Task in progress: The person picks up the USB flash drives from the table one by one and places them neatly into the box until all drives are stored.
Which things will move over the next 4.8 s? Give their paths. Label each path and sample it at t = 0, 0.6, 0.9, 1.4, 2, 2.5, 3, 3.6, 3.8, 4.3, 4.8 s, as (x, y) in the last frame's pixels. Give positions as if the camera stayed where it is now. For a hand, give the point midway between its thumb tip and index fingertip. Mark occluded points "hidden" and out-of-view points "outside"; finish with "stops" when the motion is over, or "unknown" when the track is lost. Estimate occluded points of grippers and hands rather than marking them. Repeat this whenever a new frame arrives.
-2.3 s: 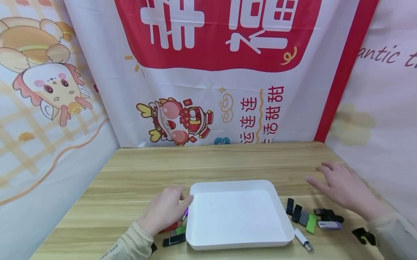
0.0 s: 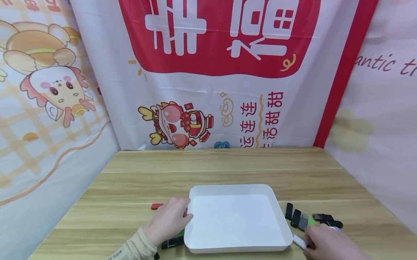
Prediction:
white USB drive with silver plug: (301, 243) (303, 229) (299, 217) (282, 199) (270, 178) (258, 182) (257, 190) (258, 195) stops
right hand: (299, 250) (306, 234) (300, 224) (284, 206) (271, 183) (260, 185) (258, 193) stops

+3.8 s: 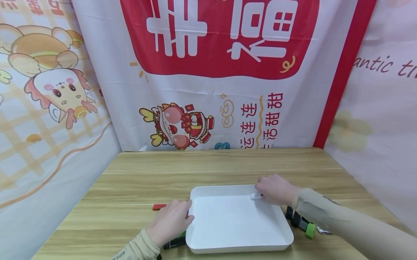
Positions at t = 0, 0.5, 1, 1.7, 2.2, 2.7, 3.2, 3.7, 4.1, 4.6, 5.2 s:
right hand: (258, 194) (258, 194) (259, 194) (259, 193) (270, 180) (292, 185) (308, 203) (317, 216) (325, 222) (327, 228) (328, 231)

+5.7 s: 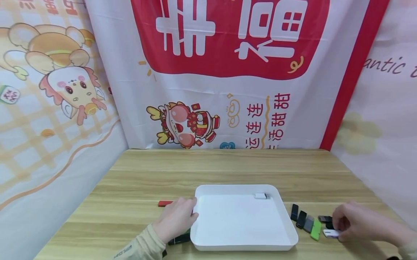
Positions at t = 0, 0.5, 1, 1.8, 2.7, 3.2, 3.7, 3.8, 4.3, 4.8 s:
white and lavender USB drive: (332, 233) (332, 233) (334, 233) (336, 231) (320, 210) (302, 198) (288, 194) (285, 194) (273, 188) (263, 193)
right hand: (335, 234) (334, 234) (338, 236) (340, 232) (320, 213) (301, 202) (288, 197) (286, 196) (273, 190) (264, 195)

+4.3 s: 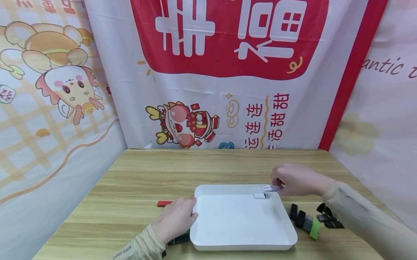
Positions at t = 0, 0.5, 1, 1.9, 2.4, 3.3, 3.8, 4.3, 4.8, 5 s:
white and lavender USB drive: (272, 188) (263, 193) (261, 199) (261, 199) (262, 200) stops
right hand: (273, 190) (264, 195) (262, 197) (264, 197) (264, 198) (276, 196) (288, 206) (312, 209) (323, 210) (329, 218)

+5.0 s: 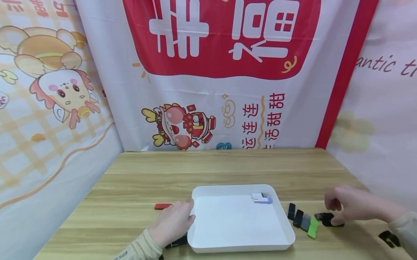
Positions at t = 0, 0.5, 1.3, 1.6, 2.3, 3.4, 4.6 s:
black rounded USB drive: (333, 222) (331, 222) (332, 224) (331, 226) (322, 215) (293, 197) (280, 199)
right hand: (326, 216) (333, 221) (338, 224) (336, 225) (324, 217) (293, 200) (280, 202)

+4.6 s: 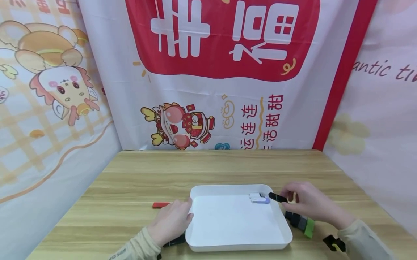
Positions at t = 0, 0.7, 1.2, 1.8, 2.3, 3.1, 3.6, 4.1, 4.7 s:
black rounded USB drive: (278, 198) (268, 200) (265, 202) (262, 204) stops
right hand: (278, 202) (267, 202) (265, 204) (263, 204) (262, 204) (281, 196) (309, 200) (317, 205) (318, 210)

